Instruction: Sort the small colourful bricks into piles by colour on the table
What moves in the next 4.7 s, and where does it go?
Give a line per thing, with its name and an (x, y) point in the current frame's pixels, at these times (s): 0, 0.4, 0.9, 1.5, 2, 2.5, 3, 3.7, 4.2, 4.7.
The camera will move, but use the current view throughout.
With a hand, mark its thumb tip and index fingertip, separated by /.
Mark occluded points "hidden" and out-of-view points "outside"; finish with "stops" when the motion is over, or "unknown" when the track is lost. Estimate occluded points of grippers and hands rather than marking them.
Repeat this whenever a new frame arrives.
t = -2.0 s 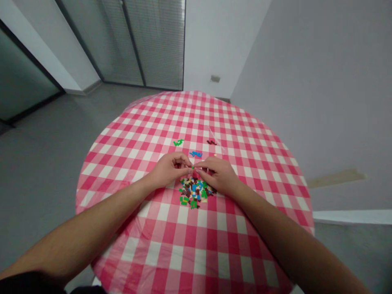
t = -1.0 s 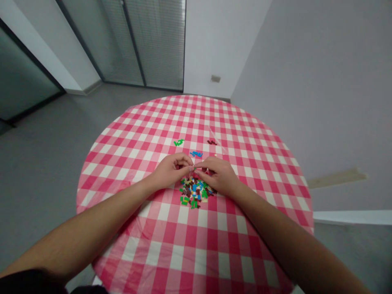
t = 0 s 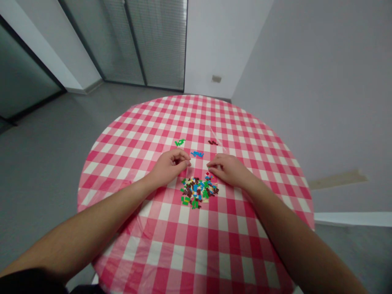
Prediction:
small green brick: hidden hidden hidden (198, 168) (197, 169) (197, 167) (187, 155) (175, 150) (177, 147) (177, 144)
left hand: (189, 163)/(189, 162) (194, 170)/(196, 165) (197, 172)/(198, 174) (197, 168)/(196, 172) (197, 167)/(193, 175) (196, 169)/(197, 167) (184, 156)/(184, 156) (173, 152)/(174, 153) (174, 154)/(179, 151) (175, 155)/(180, 149)
right hand: (210, 168)/(206, 169) (203, 168)/(200, 168) (198, 170)/(198, 175) (199, 169)/(197, 168) (197, 172)/(197, 171) (199, 169)/(198, 170) (202, 165)/(198, 165) (206, 163)/(201, 162) (207, 163)/(202, 161) (210, 170)/(205, 171)

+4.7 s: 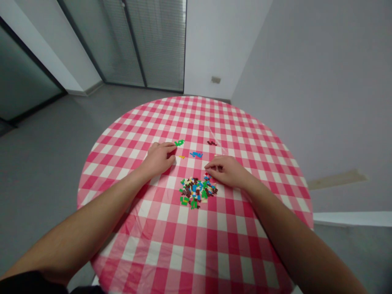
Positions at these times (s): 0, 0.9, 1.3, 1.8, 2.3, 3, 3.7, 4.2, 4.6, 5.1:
small red brick: hidden (208, 172) (204, 165) (199, 168) (199, 168) (226, 148) (222, 149) stops
left hand: (174, 155)/(179, 150) (178, 158)/(185, 159) (195, 170)/(197, 167) (198, 170)/(198, 170) (197, 170)/(198, 171) (190, 164)/(192, 166) (189, 165)/(192, 167) (189, 165)/(192, 166) stops
right hand: (209, 170)/(204, 171) (211, 175)/(209, 177) (203, 165)/(209, 163) (199, 169)/(207, 166) (199, 171)/(205, 167) (228, 150)/(228, 150) (224, 149)/(224, 148) (226, 147)/(225, 147) (224, 153)/(222, 152) (220, 155)/(218, 154)

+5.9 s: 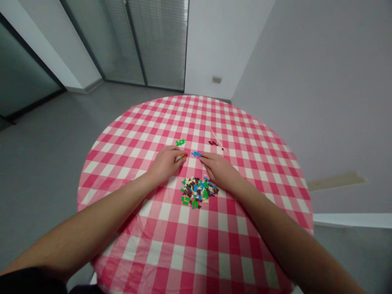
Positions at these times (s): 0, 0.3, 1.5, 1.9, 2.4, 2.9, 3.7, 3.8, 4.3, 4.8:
small yellow brick: (184, 156) hidden hidden hidden hidden hidden hidden hidden hidden (174, 154)
small pink brick: (212, 178) (212, 178) (212, 178) (212, 178) (212, 178) (212, 177) (226, 150) (225, 152) (224, 154) hidden
left hand: (185, 158)/(188, 155) (185, 156)/(187, 159) (177, 154)/(180, 158) (185, 159)/(187, 160) (190, 169)/(193, 173) (191, 171)/(194, 176) (190, 170)/(194, 174) (190, 170)/(194, 174) (190, 170)/(194, 174) (172, 144)/(172, 135)
right hand: (205, 164)/(196, 159) (204, 165)/(194, 158) (207, 158)/(201, 150) (214, 158)/(208, 157) (215, 169)/(210, 170) (217, 175)/(213, 179) (226, 153)/(228, 151) (225, 154)/(228, 152) (223, 156)/(224, 152) (225, 150)/(225, 148)

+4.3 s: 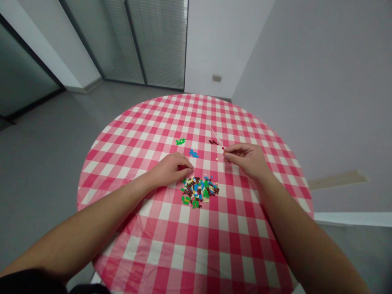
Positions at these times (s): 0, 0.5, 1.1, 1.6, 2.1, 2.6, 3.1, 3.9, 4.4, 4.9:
left hand: (190, 170)/(194, 174) (172, 144)/(172, 134) (188, 160)/(191, 160) (199, 170)/(200, 169) (191, 159)/(192, 162) (174, 148)/(174, 152) (177, 153)/(177, 155) (178, 153)/(179, 156) stops
right hand: (224, 155)/(225, 151) (225, 149)/(226, 147) (202, 167)/(197, 169) (207, 158)/(201, 158) (209, 164)/(203, 164) (207, 174)/(201, 177) (212, 170)/(210, 172) (227, 147)/(231, 144) (227, 148)/(227, 146) (206, 163)/(203, 166)

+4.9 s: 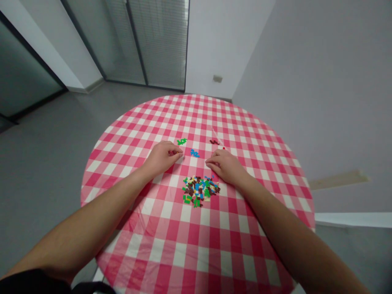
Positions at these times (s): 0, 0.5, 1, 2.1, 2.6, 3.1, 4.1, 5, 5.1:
small tan brick: hidden hidden hidden hidden (217, 182) (216, 164) (215, 159) hidden hidden
left hand: (181, 153)/(183, 156) (181, 154)/(183, 156) (181, 155)/(182, 157) (182, 155)/(183, 157) (181, 155)/(183, 157) (181, 155)/(183, 157) (182, 156)/(183, 158) (186, 166)/(190, 168) (185, 172)/(191, 176)
right hand: (207, 163)/(204, 165) (230, 150)/(227, 152) (229, 158)/(224, 160) (211, 159)/(207, 160) (223, 183)/(217, 183) (218, 167)/(218, 167) (218, 159)/(214, 159) (215, 161)/(211, 158) (214, 161)/(211, 158)

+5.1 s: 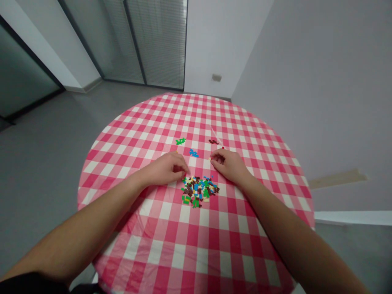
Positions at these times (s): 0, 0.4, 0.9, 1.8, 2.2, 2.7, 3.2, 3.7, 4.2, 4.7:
small green brick: (184, 180) (185, 179) (186, 180) (171, 145) (171, 147) (175, 144) (177, 144) hidden hidden hidden
small green brick: hidden hidden hidden hidden (183, 189) (183, 189) (183, 189) (183, 189) (183, 169) (192, 164)
left hand: (184, 173)/(189, 176) (183, 180)/(191, 183) (186, 178)/(188, 182) (171, 143)/(171, 147) (168, 146)/(171, 148) (170, 149)/(176, 148) (172, 150)/(177, 147) (181, 190)/(183, 192) (181, 171)/(182, 172) (191, 167)/(189, 167)
right hand: (213, 161)/(211, 158) (212, 160)/(210, 158) (212, 160)/(209, 158) (213, 161)/(209, 157) (213, 161)/(209, 158) (212, 161)/(209, 158) (212, 161)/(208, 159) (211, 163)/(207, 162) (210, 163)/(207, 162) (207, 164)/(203, 164)

